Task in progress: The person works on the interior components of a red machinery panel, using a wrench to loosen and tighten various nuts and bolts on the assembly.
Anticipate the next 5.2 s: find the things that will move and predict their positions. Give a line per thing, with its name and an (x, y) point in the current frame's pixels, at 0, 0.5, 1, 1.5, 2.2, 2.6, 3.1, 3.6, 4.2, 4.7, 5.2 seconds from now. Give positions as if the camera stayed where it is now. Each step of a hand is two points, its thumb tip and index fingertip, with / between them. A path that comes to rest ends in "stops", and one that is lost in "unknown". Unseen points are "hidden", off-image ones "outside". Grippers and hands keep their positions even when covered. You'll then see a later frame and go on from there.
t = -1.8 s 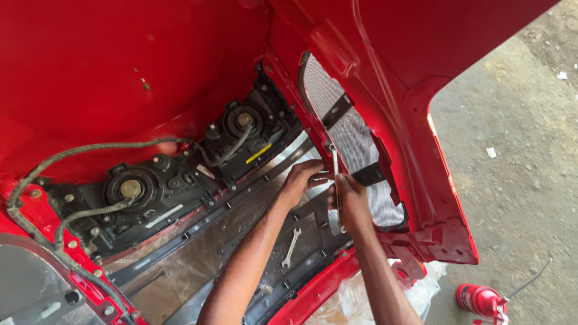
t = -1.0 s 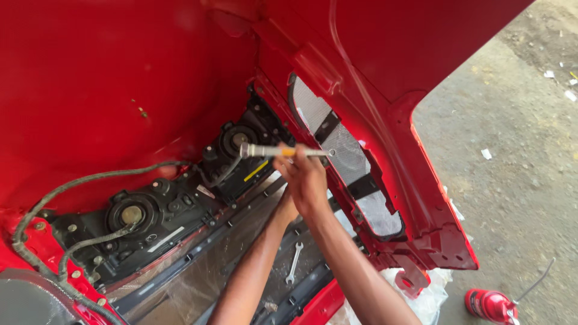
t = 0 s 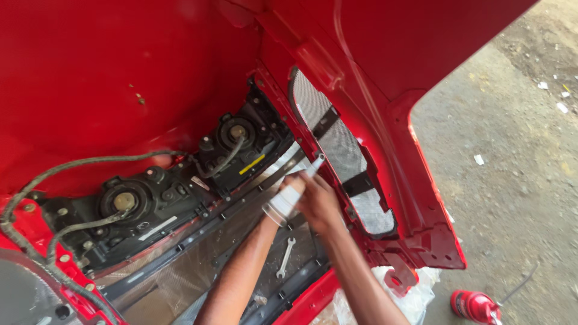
long ring wrench with yellow band: (298, 185) (316, 193) (316, 197) (301, 185) (289, 170) (309, 190) (305, 193) (302, 193) (331, 187) (329, 184) (314, 190)
left hand: (305, 178)/(309, 169) (310, 175)/(317, 177) (308, 170)/(316, 176) (314, 172)/(319, 179) (307, 170)/(314, 175) (310, 170)/(318, 176) (308, 168)/(315, 171) (310, 173)/(315, 179) (325, 163)/(332, 164) (330, 167)/(337, 169) (316, 169)/(312, 171)
right hand: (309, 172)/(300, 171) (321, 182)/(310, 181) (320, 182)/(311, 182) (311, 177)/(301, 177) (303, 164)/(294, 164) (314, 180)/(304, 182) (310, 179)/(302, 179) (309, 182)/(299, 183) (331, 180)/(323, 181) (331, 172)/(324, 169) (320, 174)/(315, 171)

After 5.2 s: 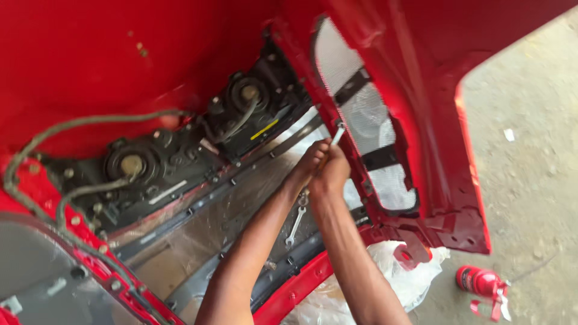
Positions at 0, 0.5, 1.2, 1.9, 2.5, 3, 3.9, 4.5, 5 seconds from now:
long ring wrench with yellow band: (323, 161) (375, 188) (367, 179) (378, 218) (371, 210) (375, 214) (402, 225) (421, 196) (504, 282)
left hand: (326, 139)/(322, 140) (354, 163)/(349, 175) (368, 165)/(372, 181) (364, 176)/(367, 180) (351, 174)/(354, 179) (356, 179)/(360, 186) (386, 185)/(379, 180) (371, 182)/(368, 176) (430, 278)/(428, 272)
right hand: (331, 144)/(326, 140) (364, 176)/(353, 173) (364, 182)/(355, 179) (373, 201)/(359, 199) (365, 190)/(356, 190) (366, 199)/(353, 194) (385, 217)/(370, 225) (381, 187)/(371, 190) (467, 286)/(464, 281)

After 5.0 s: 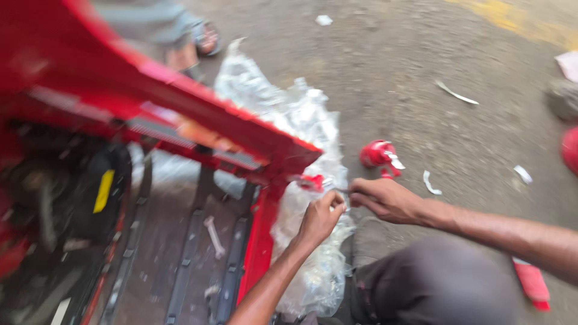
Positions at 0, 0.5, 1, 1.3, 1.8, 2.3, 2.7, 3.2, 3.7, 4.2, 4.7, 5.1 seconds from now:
long ring wrench with yellow band: (357, 193) (465, 193) stops
red pump oil can: (379, 155) (379, 155) (385, 187) (404, 203) (414, 202) (414, 200) (415, 198) (417, 195) (418, 194) (418, 194) (415, 195) (396, 181)
left hand: (342, 207)/(340, 201) (346, 189)/(352, 180) (343, 185)/(346, 186) (341, 169)/(342, 162) (346, 154)/(344, 150) (345, 153)/(344, 149) (346, 153)/(345, 148) (345, 152)/(345, 147) (347, 150)/(345, 148) (344, 147)/(342, 152) (344, 149)/(342, 154) (349, 192)/(352, 186)
right hand: (355, 203)/(353, 198) (412, 183)/(423, 175) (408, 165)/(403, 182) (424, 187)/(413, 196) (430, 190)/(422, 200) (427, 188)/(422, 200) (426, 188)/(420, 194) (427, 187)/(421, 192) (427, 188)/(422, 192) (428, 190)/(423, 192) (428, 192)/(423, 194) (417, 192)/(410, 191)

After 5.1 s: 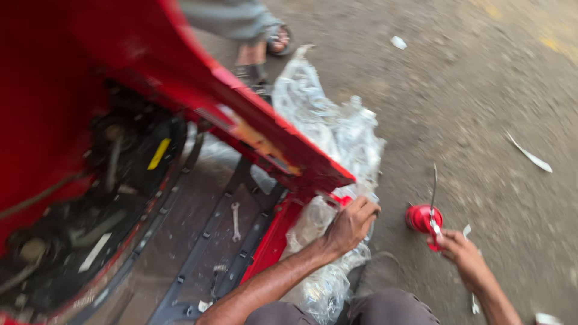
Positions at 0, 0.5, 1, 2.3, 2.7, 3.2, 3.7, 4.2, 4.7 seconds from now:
left hand: (369, 216)/(374, 211) (273, 193)/(273, 188) (255, 158)/(254, 154) (261, 159)/(259, 154) (256, 165)/(255, 156) (261, 168)/(251, 157) stops
right hand: (444, 237)/(437, 233) (443, 223)/(454, 213) (299, 216)/(294, 213) (276, 190)/(273, 184) (265, 184)/(257, 160) (265, 185)/(256, 166) (267, 184)/(262, 168) (262, 187)/(256, 168) (263, 186)/(256, 168)

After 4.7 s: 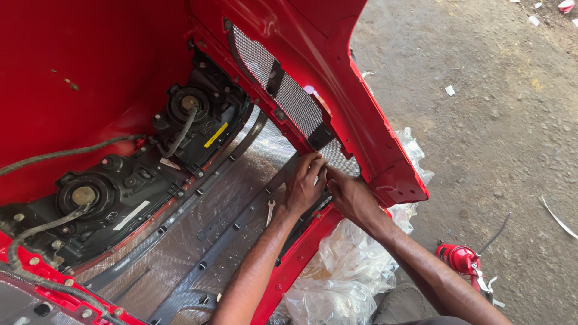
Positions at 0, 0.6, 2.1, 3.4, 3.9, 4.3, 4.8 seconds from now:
left hand: (325, 170)/(323, 159) (326, 169)/(322, 161) (315, 160)/(320, 168) (321, 154)/(323, 165) (321, 153)/(319, 165) (318, 153)/(321, 162) (311, 150)/(307, 161)
right hand: (331, 184)/(326, 167) (334, 184)/(331, 171) (322, 176)/(321, 164) (329, 168)/(335, 168) (329, 166)/(334, 166) (329, 168)/(330, 165) (451, 259)/(453, 263)

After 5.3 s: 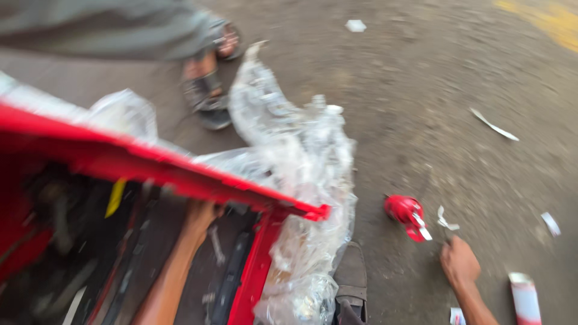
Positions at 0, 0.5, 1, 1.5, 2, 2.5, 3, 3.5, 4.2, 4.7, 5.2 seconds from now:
long ring wrench with yellow band: (451, 246) (335, 263) (239, 236) (209, 247) (239, 238) (206, 246) (225, 243) (176, 232) (177, 235) (239, 240) (224, 255)
left hand: (220, 192)/(221, 202) (226, 194)/(231, 207) (219, 198)/(223, 199) (200, 196)/(202, 195) (192, 178)/(195, 180) (186, 180)/(194, 179) (180, 182)/(189, 190) (189, 179)/(189, 182) (191, 182)/(195, 187) (188, 183)/(195, 188) (188, 185)/(195, 192)
right hand: (446, 241)/(451, 241) (331, 265)/(334, 267) (240, 229)/(237, 226) (216, 230)/(215, 225) (240, 230)/(236, 230) (217, 228)/(216, 225) (227, 233)/(222, 236) (195, 219)/(192, 218) (198, 225)/(194, 222) (238, 225)/(235, 226) (226, 233)/(221, 235)

